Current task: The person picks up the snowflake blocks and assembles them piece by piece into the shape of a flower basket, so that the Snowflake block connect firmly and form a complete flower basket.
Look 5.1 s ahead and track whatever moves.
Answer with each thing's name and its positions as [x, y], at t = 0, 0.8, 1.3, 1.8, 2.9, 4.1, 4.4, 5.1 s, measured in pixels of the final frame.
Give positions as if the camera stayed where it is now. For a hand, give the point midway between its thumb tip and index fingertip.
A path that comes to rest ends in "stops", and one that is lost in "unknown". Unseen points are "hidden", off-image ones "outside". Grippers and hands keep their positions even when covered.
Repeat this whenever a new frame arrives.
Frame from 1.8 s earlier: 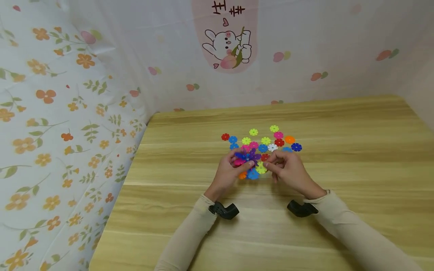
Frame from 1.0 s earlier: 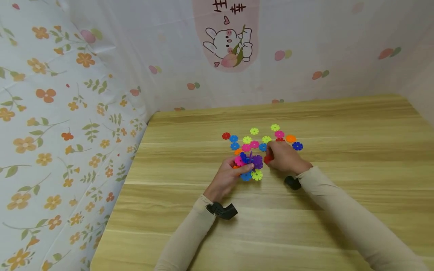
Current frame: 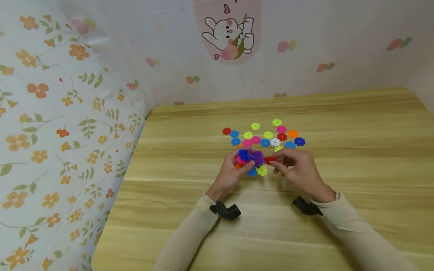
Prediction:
red snowflake block: [270, 160] [272, 159] [270, 161] [269, 160] [262, 167] [265, 169] [265, 168] [258, 170]
light blue snowflake block: [290, 146] [290, 146] [290, 146] [290, 146] [292, 148] [265, 159] [265, 159] [263, 163]
right hand: [274, 163] [276, 161] [273, 163] [272, 164] [290, 150] [268, 160] stops

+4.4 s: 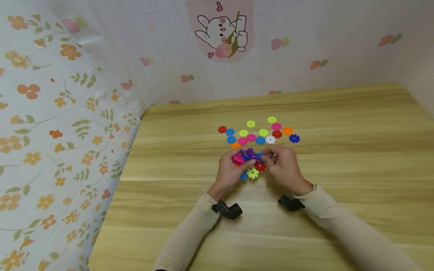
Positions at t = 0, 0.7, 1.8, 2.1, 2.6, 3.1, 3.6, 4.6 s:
red snowflake block: [260, 166] [253, 167] [248, 172] [249, 172] [245, 173] [242, 175] [241, 173] [248, 173]
light blue snowflake block: [260, 156] [258, 160] [257, 167] [258, 168] [253, 169] [251, 173] [251, 171] [258, 172]
yellow-green snowflake block: [274, 147] [274, 147] [266, 160] [265, 158] [259, 158] [258, 163] [258, 162] [265, 162]
light blue snowflake block: [260, 140] [260, 140] [260, 140] [260, 140] [260, 140] [259, 140] [263, 145] [262, 151]
left hand: [257, 157] [246, 148] [252, 153] [253, 154] [251, 154] [250, 155] [250, 153] [255, 152]
right hand: [264, 157] [262, 157] [268, 162] [267, 161] [263, 161] [263, 140] [264, 147] [266, 152]

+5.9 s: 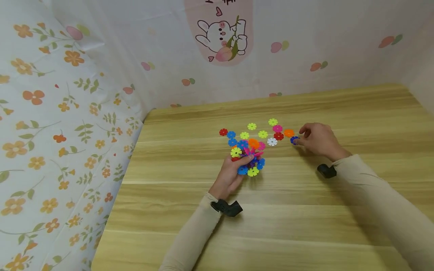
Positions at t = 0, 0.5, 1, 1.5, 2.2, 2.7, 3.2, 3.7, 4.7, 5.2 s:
multicolored snowflake block assembly: [249, 157] [249, 160] [250, 160] [254, 161] [249, 149] [244, 163] [251, 164] stops
light blue snowflake block: [260, 163] [261, 167] [264, 168] [267, 169] hidden hidden hidden hidden hidden hidden
dark blue snowflake block: [294, 140] [290, 145] [267, 154] [268, 155] [261, 161] [256, 166] [263, 168] [265, 170] [263, 166] [260, 169]
pink snowflake block: [262, 145] [262, 145] [262, 145] [262, 145] [262, 145] [262, 145] [258, 148] [262, 149] [259, 156] [257, 156]
left hand: [256, 152] [256, 152] [258, 153] [258, 155] [243, 142] [240, 148] [248, 152] [252, 154] [254, 154] [256, 158]
right hand: [299, 141] [294, 147] [271, 156] [270, 160] [270, 152] [265, 164] [263, 149] [268, 152] [267, 155] [266, 161]

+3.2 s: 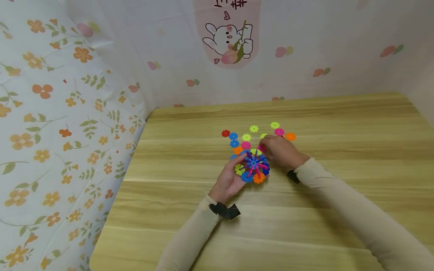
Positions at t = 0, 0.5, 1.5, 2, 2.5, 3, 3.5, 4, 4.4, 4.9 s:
dark blue snowflake block: [265, 169] [267, 171] [265, 168] [262, 170] [260, 172] [258, 175] stops
pink snowflake block: [262, 148] [268, 150] [266, 156] [266, 160] [264, 164] [261, 164] [258, 163] [264, 167] stops
orange snowflake block: [290, 137] [290, 137] [290, 137] [290, 137] [290, 135] [294, 140] [276, 149] [263, 153] stops
left hand: [250, 153] [254, 155] [256, 156] [258, 160] [252, 157] [252, 156] [251, 154] [254, 156] stops
right hand: [265, 151] [269, 154] [269, 157] [268, 162] [289, 136] [299, 142] [278, 149] [262, 155] stops

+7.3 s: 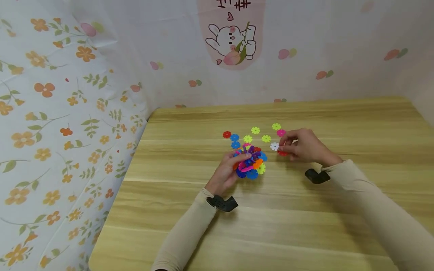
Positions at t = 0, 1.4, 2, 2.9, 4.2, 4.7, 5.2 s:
multicolored snowflake block assembly: [249, 162] [237, 162] [245, 165] [248, 166] [245, 155] [245, 158] [249, 160]
pink snowflake block: hidden [232, 174] [235, 175] [240, 175] [231, 154] [230, 155] [233, 157]
orange snowflake block: [258, 164] [243, 174] [247, 177] [253, 177] hidden hidden hidden
red snowflake block: [283, 152] [250, 166] [257, 170] [260, 168] hidden hidden hidden
white snowflake block: [275, 146] [275, 146] [275, 148] [260, 152] [259, 157] [257, 164] [261, 164]
left hand: [254, 153] [239, 151] [247, 154] [250, 153] [245, 148] [244, 150] [250, 150]
right hand: [284, 149] [265, 161] [277, 150] [263, 153] [262, 162] [282, 134] [286, 140]

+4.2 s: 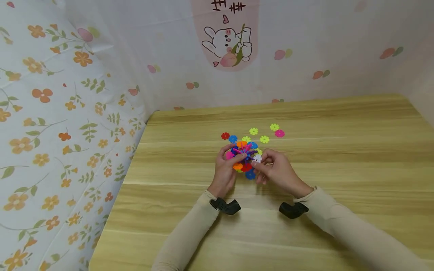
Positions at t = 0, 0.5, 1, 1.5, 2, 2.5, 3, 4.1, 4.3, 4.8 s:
pink snowflake block: [229, 155] [228, 157] [231, 158] [231, 157] [234, 159] [237, 139] [235, 144] [238, 145] [239, 145] [242, 146]
white snowflake block: [257, 158] [255, 165] [259, 165] [260, 163] [262, 166] [254, 157] [243, 166] [247, 167] [249, 170] [250, 171]
pink snowflake block: [279, 133] [279, 133] [279, 141] [264, 151] [263, 155] [260, 151] [254, 162] [257, 164] [259, 166] [261, 167]
yellow-green snowflake block: [264, 139] [264, 139] [264, 139] [264, 139] [264, 139] [264, 139] [265, 140] [264, 154] stops
right hand: [260, 163] [280, 134] [284, 140] [269, 149] [267, 157] [266, 154] [270, 141] [266, 154] stops

